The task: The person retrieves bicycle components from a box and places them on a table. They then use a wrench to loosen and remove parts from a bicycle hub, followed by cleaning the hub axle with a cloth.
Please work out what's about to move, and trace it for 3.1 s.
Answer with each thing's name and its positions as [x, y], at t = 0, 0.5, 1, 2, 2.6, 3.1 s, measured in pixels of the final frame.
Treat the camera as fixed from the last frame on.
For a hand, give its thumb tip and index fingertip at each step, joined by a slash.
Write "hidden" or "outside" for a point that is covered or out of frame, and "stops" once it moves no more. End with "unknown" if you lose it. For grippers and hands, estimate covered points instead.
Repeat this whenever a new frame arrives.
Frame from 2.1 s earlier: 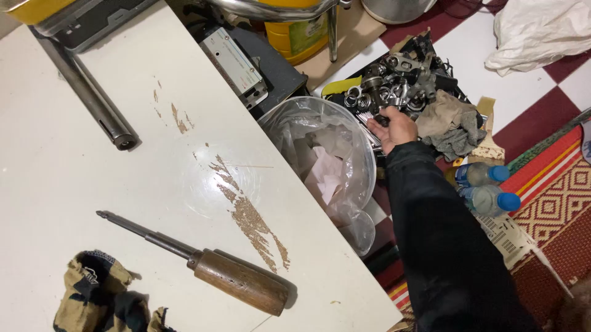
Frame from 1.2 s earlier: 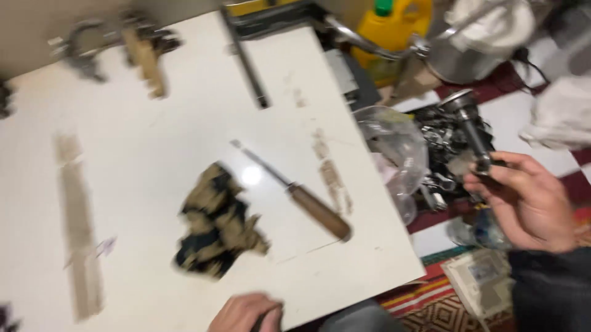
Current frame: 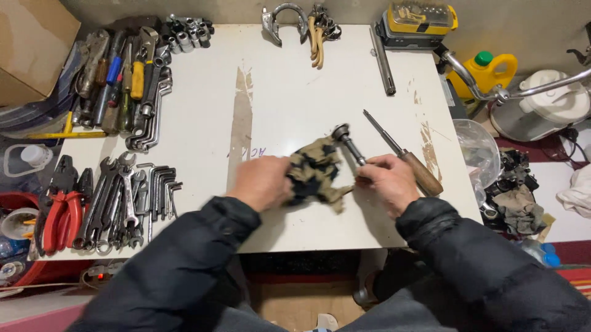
dark steel axle spindle: [354, 151] [327, 149] stops
camouflage cloth: [314, 172] [264, 169] [267, 171] [256, 174] [265, 158] [268, 155]
wooden-handled screwdriver: [404, 154] [404, 154] [404, 154] [399, 155] [389, 161] [400, 161]
left hand: [281, 180]/[281, 175] [242, 174]/[233, 175] [252, 164]/[236, 161] [266, 164]/[254, 162] [290, 174]/[278, 171] [303, 174]/[292, 169]
right hand: [355, 171]/[364, 163] [329, 176]/[339, 167] [326, 183]/[338, 170] [409, 173]/[407, 165] [393, 185]/[394, 167] [402, 186]/[410, 156]

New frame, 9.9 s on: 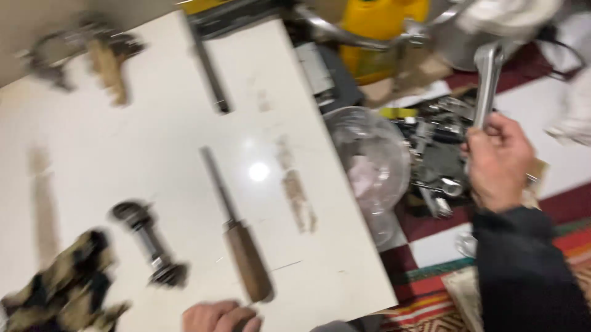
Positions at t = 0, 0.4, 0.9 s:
plain silver crank arm: [484, 103] [256, 189] [238, 206]
left hand: [256, 315]/[250, 316] outside/[224, 329] [239, 331]/[236, 327]
right hand: [476, 135]/[484, 120] [263, 215]/[264, 174] [247, 233]/[241, 205]

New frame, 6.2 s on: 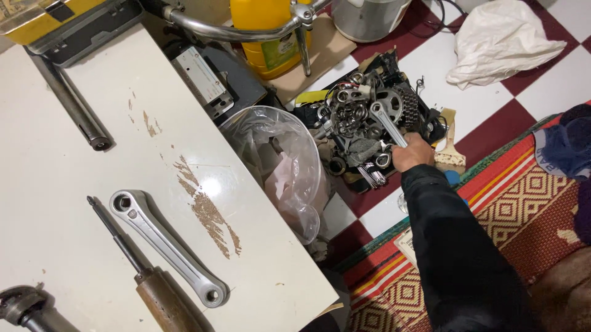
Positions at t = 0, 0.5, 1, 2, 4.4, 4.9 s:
silver crank arm with chainring: [388, 120] [394, 104] [408, 104] [188, 177] [194, 188] [194, 188]
freewheel sprockets with chain: [411, 109] [411, 109] [411, 109] [411, 109] [421, 102] [424, 102]
right hand: [395, 147]/[406, 140] [393, 140]/[405, 137] [402, 157]/[413, 153] [194, 250]/[205, 243] [422, 109]/[438, 105] [432, 110]/[442, 105]

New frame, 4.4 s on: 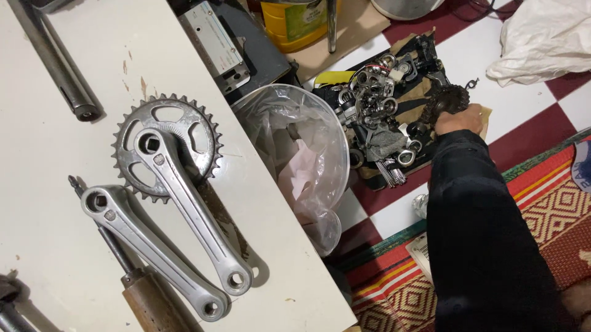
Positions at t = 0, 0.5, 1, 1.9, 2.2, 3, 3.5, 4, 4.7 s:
freewheel sprockets with chain: [448, 104] [452, 105] [582, 66] outside outside outside stops
right hand: [448, 113]/[466, 110] [460, 116]/[472, 111] [583, 95]/outside outside outside outside outside [411, 224]/[405, 220] [378, 181]/[402, 164]

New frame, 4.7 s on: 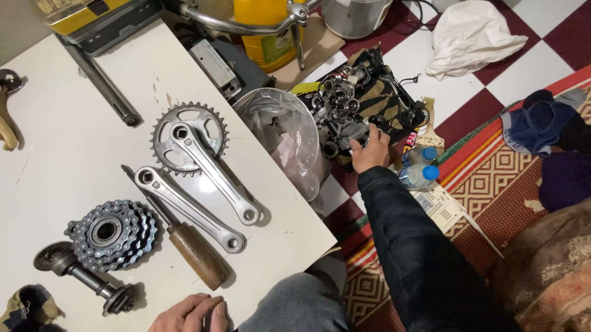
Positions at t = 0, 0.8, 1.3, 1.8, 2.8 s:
silver brake caliper: hidden [336, 114] [364, 109] [375, 96] [189, 84]
right hand: [353, 143]/[369, 126] [341, 121]/[340, 107] [370, 108]/[368, 103] [380, 80]/[386, 61] [198, 71]/[210, 53]

